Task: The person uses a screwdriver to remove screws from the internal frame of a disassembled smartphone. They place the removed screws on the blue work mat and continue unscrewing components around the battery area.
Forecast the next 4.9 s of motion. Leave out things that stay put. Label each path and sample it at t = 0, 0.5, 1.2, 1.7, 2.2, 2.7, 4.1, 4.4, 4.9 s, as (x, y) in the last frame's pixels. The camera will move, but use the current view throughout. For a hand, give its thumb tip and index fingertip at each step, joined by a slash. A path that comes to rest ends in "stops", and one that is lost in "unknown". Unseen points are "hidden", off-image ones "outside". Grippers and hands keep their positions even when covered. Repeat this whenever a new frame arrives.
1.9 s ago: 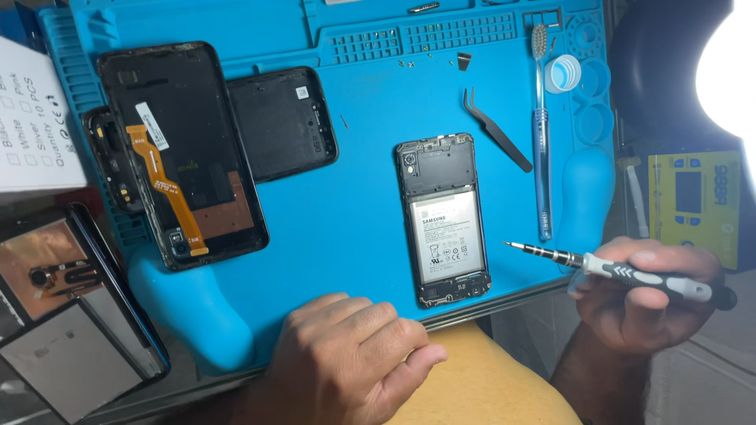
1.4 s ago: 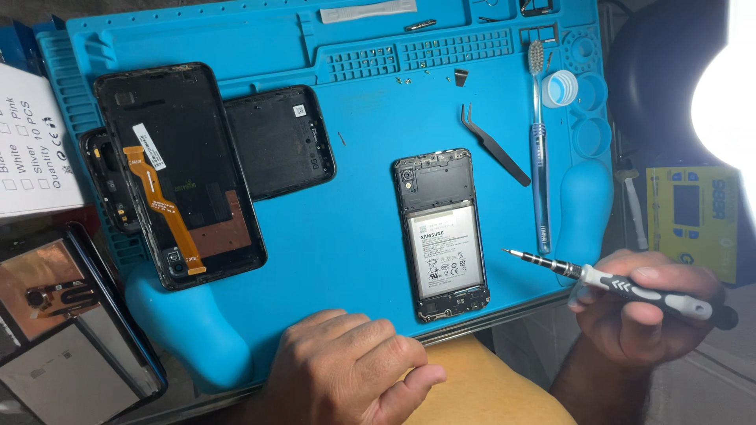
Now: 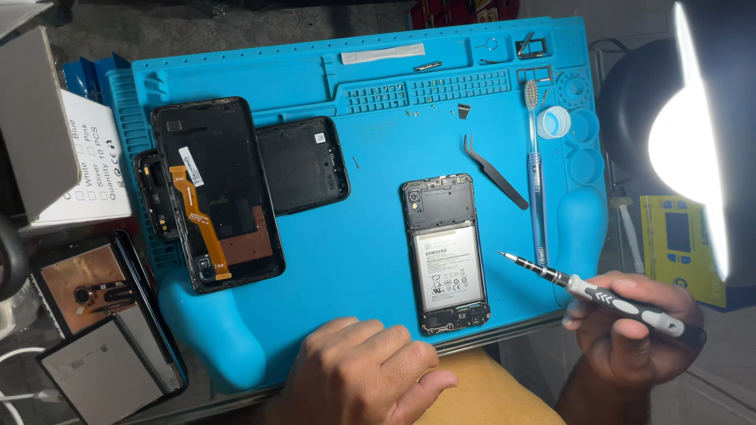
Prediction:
white and gray precision screwdriver: (600, 296) (528, 251) (471, 145) (514, 188) (597, 249) (585, 197) (572, 187) (581, 189) (583, 190)
left hand: (462, 382)/(420, 377) (464, 380)/(421, 377) (468, 384)/(421, 379) (466, 385)/(421, 378) (460, 371)/(433, 357) (446, 143)/(454, 182) (479, 158)/(441, 161) (479, 157)/(437, 167) (384, 109)/(362, 114)
right hand: (630, 333)/(622, 292) (524, 285)/(546, 255) (475, 165)/(490, 143) (516, 212)/(546, 190) (634, 266)/(620, 248) (612, 198)/(608, 192) (598, 184)/(600, 186) (612, 187)/(607, 187) (613, 204)/(607, 182)

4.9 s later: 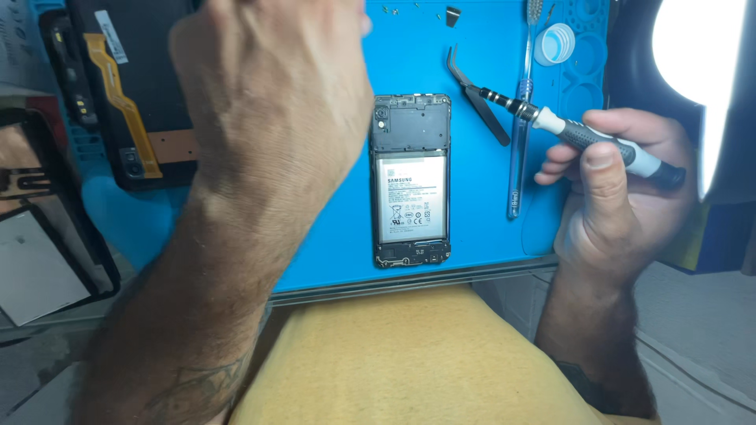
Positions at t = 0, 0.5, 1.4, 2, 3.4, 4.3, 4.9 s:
white and gray precision screwdriver: (572, 132) (485, 43) (513, 112) (528, 219) (531, 215) (555, 184) outside
left hand: (358, 7)/(329, 7) (276, 18)/outside (302, 20)/outside (453, 100)/(412, 70) (463, 139)/(433, 77) (411, 65)/(359, 55) (460, 192)/(453, 215)
right hand: (601, 148)/(601, 127) (498, 64)/(508, 35) (531, 152)/(540, 111) (533, 238)/(540, 234) (542, 240)/(551, 229) (559, 216)/(581, 179) outside

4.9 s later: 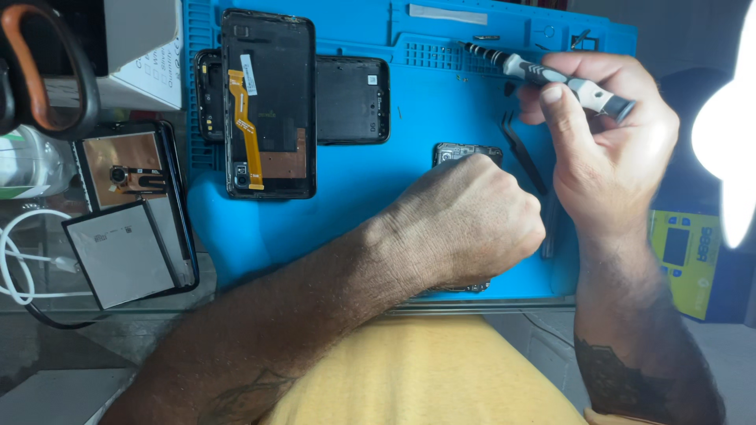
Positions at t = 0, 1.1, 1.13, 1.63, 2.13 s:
white and gray precision screwdriver: (541, 74) (570, 103) (578, 111) (608, 164) (614, 158)
left hand: (505, 231)/(497, 250) (493, 186)/(487, 220) (509, 174)/(485, 206) (536, 139)/(504, 150) (523, 126)/(486, 157)
right hand: (552, 82)/(556, 70) (585, 110)/(590, 95) (592, 122)/(596, 108) (633, 176)/(618, 155) (642, 164)/(630, 149)

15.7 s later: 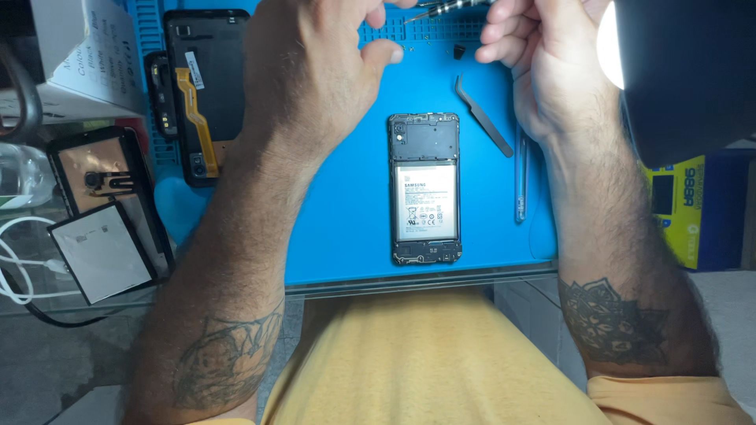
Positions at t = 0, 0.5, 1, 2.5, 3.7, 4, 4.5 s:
white and gray precision screwdriver: (470, 2) hidden hidden outside (489, 40) stops

